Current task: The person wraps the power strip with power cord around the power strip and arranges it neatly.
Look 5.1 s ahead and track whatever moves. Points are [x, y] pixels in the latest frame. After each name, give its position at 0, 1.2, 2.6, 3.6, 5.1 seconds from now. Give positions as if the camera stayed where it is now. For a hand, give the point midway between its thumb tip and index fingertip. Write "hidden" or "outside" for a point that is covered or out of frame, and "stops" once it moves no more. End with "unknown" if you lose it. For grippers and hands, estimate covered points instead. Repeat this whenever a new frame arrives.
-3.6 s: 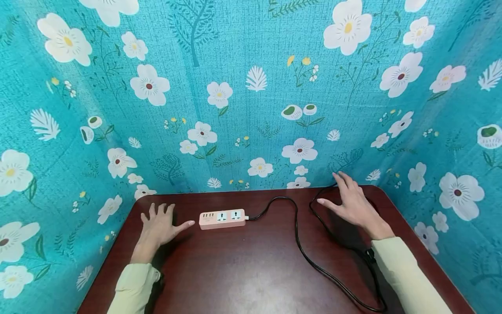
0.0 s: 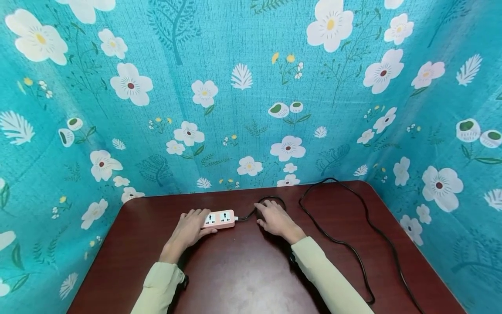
pink power strip with black cord: [214, 220] [221, 218] [232, 211] [231, 209] [237, 218]
left hand: [217, 221] [223, 223] [234, 216] [231, 212] [237, 221]
right hand: [260, 213] [259, 207] [242, 219] [242, 235] [247, 234]

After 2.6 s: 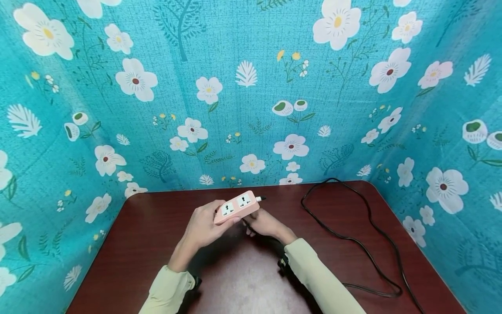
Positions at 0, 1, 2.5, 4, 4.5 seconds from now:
pink power strip with black cord: [235, 208] [234, 207] [239, 216] [253, 232] [246, 213]
left hand: [237, 213] [234, 210] [239, 219] [256, 237] [251, 220]
right hand: [244, 216] [244, 233] [249, 232] [264, 216] [263, 218]

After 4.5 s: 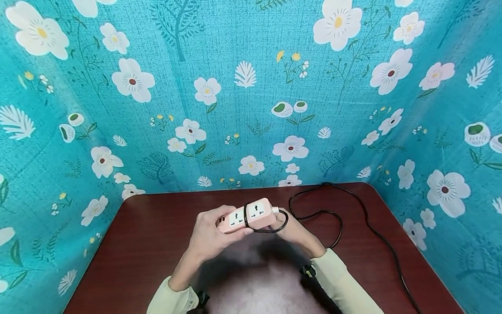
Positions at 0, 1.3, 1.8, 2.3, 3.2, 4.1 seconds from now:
pink power strip with black cord: [245, 216] [216, 184] [257, 211] [266, 216] [252, 213] [262, 239]
left hand: [250, 224] [223, 191] [261, 216] [270, 223] [254, 220] [261, 243]
right hand: [262, 221] [286, 250] [268, 216] unknown

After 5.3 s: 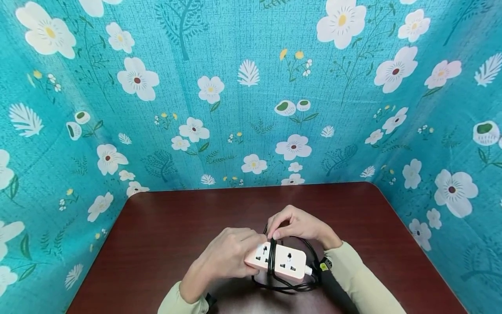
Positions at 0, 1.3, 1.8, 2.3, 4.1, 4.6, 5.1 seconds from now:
pink power strip with black cord: [271, 258] [261, 222] [260, 217] [264, 226] [259, 208] [250, 194] [251, 198]
left hand: [267, 254] [265, 227] [258, 216] [256, 216] [248, 203] [239, 191] [238, 195]

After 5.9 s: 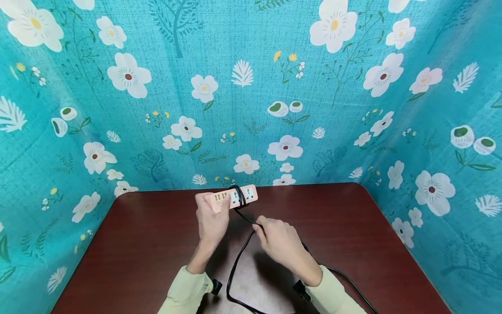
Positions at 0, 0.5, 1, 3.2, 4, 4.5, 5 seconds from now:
pink power strip with black cord: [234, 198] [232, 198] [237, 212] [242, 205] [256, 207] [244, 197] [243, 204]
left hand: [225, 196] [228, 197] [233, 206] [230, 200] [245, 203] [235, 195] [236, 199]
right hand: [262, 230] [268, 221] [269, 216] [261, 215] [254, 218] [249, 222] [250, 228]

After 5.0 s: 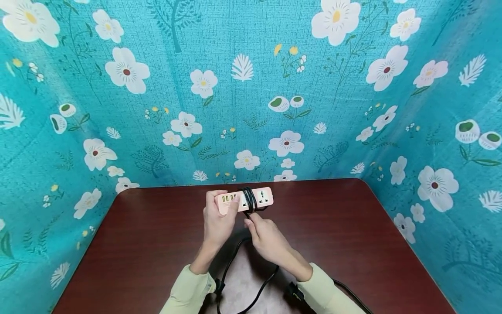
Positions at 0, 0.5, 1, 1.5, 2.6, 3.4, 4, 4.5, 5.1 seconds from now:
pink power strip with black cord: [244, 201] [238, 199] [238, 197] [230, 192] [244, 239] [259, 238] [261, 225] [265, 205] [250, 197]
left hand: [236, 195] [233, 196] [232, 195] [225, 191] [242, 231] [248, 222] [249, 213] [253, 197] [241, 191]
right hand: [250, 224] [255, 229] [259, 233] [265, 226] [262, 222] [264, 216] [264, 225] [262, 223] [250, 223]

